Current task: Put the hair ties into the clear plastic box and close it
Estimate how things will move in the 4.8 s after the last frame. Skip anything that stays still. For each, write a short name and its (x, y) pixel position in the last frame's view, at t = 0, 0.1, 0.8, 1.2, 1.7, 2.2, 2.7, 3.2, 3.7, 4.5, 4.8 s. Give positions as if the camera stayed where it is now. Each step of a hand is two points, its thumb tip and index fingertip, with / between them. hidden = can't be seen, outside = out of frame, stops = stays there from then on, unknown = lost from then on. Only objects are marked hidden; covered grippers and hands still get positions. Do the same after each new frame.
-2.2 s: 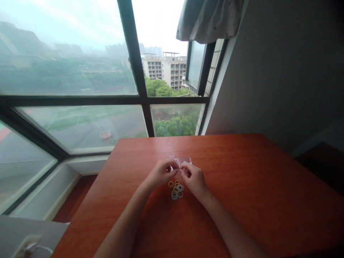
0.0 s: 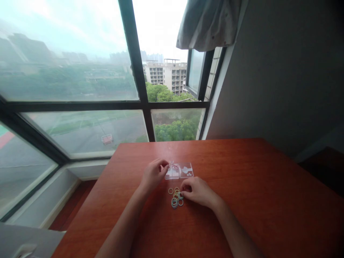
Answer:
light blue hair tie: (181, 194) (181, 194) (181, 189) (180, 176) (168, 173) (169, 174) hidden hidden hidden hidden hidden
mint green hair tie: hidden hidden hidden (182, 195) (182, 195) (182, 195) (181, 195) (179, 181) (179, 178) (168, 173) (168, 173)
left hand: (167, 166)/(168, 168) (167, 167)/(168, 168) (170, 170)/(172, 171) (179, 178)/(179, 180) (166, 173)/(167, 176) (162, 169)/(164, 171) (163, 170)/(164, 171) (170, 171)/(170, 173) (174, 178)/(177, 180) (162, 172)/(165, 173) (161, 171)/(164, 172)
right hand: (184, 193)/(182, 194) (184, 193)/(182, 194) (183, 188)/(182, 189) (182, 177)/(183, 179) (184, 184)/(182, 184) (184, 190)/(181, 191) (184, 195)/(181, 194) (181, 182)/(182, 182) (180, 180)/(181, 180) (186, 191)/(183, 190) (185, 196)/(183, 193)

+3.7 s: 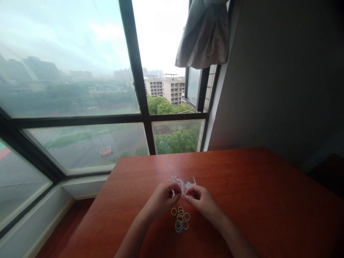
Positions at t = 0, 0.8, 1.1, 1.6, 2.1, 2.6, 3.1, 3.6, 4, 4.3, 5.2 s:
mint green hair tie: (183, 196) (172, 190) (172, 190) (172, 190) (172, 190) (172, 190) (172, 190) (172, 190) hidden hidden hidden
pale green hair tie: (187, 216) (187, 216) (187, 216) (186, 216) (186, 215) (186, 213) (188, 216) (187, 210) (186, 195) (185, 195) (171, 188)
left hand: (178, 196)/(181, 198) (165, 189)/(167, 189) (164, 188)/(166, 188) (164, 186)/(166, 188) (165, 187)/(166, 188) (164, 188)/(167, 189) (165, 189)/(168, 190) (168, 190)/(170, 191) (183, 197)/(185, 199) (182, 198)/(184, 200) (167, 189)/(169, 191)
right hand: (184, 197)/(186, 197) (191, 210)/(188, 210) (190, 217)/(188, 213) (191, 217)/(188, 215) (190, 216)/(186, 214) (189, 214)/(188, 213) (190, 212)/(188, 212) (189, 208)/(188, 208) (189, 195)/(188, 196) (188, 196)/(188, 197) (189, 206)/(188, 208)

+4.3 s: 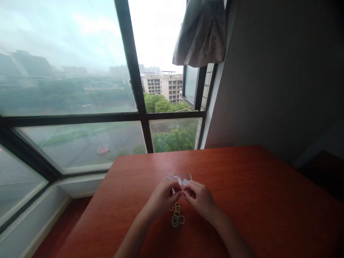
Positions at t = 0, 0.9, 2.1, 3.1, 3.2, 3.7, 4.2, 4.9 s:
pale green hair tie: (182, 191) (168, 186) hidden hidden hidden hidden hidden hidden
pale green hair tie: (182, 219) (182, 219) (183, 198) (169, 186) (169, 185) hidden hidden hidden
left hand: (178, 194)/(181, 196) (164, 186)/(166, 188) (169, 185)/(170, 187) (169, 185)/(170, 188) (167, 184)/(168, 186) (164, 184)/(165, 186) (165, 184)/(166, 186) (167, 185)/(168, 187)
right hand: (184, 192)/(184, 194) (186, 202)/(184, 204) (185, 199)/(185, 200) (184, 197)/(182, 196) (184, 199)/(183, 199) (182, 207)/(180, 208) (181, 219)/(173, 213) (179, 215)/(176, 217)

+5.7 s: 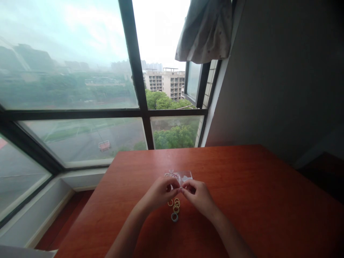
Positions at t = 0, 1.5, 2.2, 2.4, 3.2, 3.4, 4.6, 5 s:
mint green hair tie: (174, 217) (175, 217) (175, 217) (177, 213) (180, 188) (180, 189) hidden hidden
left hand: (179, 190)/(179, 193) (164, 178)/(165, 180) (165, 179)/(166, 181) (166, 179)/(167, 181) (176, 187)/(175, 188) (177, 189)/(178, 191) (165, 182)/(162, 186) (168, 185)/(158, 189)
right hand: (181, 190)/(182, 191) (178, 219)/(174, 215) (179, 218)/(175, 218) (180, 211)/(176, 213) (182, 188)/(181, 189) (182, 188)/(182, 189) (181, 209)/(180, 207) (183, 206)/(181, 207)

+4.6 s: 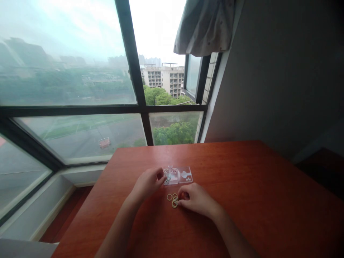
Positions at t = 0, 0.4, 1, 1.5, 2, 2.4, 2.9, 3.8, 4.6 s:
yellow hair tie: (177, 201) (177, 200) (178, 202) (183, 183) (180, 185) (166, 178) hidden hidden hidden
yellow hair tie: (174, 204) (174, 204) (174, 204) (174, 204) (174, 204) (174, 204) (174, 205) (181, 183) (170, 176)
left hand: (164, 178)/(161, 181) (167, 181)/(157, 185) (165, 179)/(161, 182) (169, 187)/(172, 187) (176, 186)/(176, 189) (163, 179)/(163, 182) (163, 179)/(163, 182) (167, 180)/(169, 181) (170, 176)/(171, 178)
right hand: (179, 203)/(179, 202) (182, 200)/(180, 201) (182, 200)/(179, 202) (183, 183)/(184, 185) (183, 184)/(182, 185) (180, 192)/(178, 193) (177, 204)/(175, 205) (181, 184)/(182, 186) (179, 195)/(178, 195)

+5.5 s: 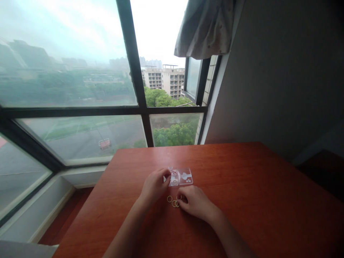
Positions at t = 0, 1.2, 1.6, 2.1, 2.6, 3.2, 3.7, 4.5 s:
yellow hair tie: (177, 203) (179, 198) (179, 198) (179, 199) (180, 198) (180, 184) (174, 181) (168, 177)
left hand: (169, 178)/(170, 179) (173, 180)/(175, 182) (173, 181)/(175, 183) (173, 181)/(175, 183) (173, 182)/(175, 184) (178, 186)/(180, 187) (173, 182)/(176, 184) (168, 176)/(170, 177)
right hand: (182, 201)/(179, 203) (182, 197)/(181, 196) (182, 199)/(182, 199) (183, 198)/(183, 201) (183, 195)/(182, 197) (183, 185)/(182, 186) (184, 187)/(181, 187) (179, 196)/(179, 196)

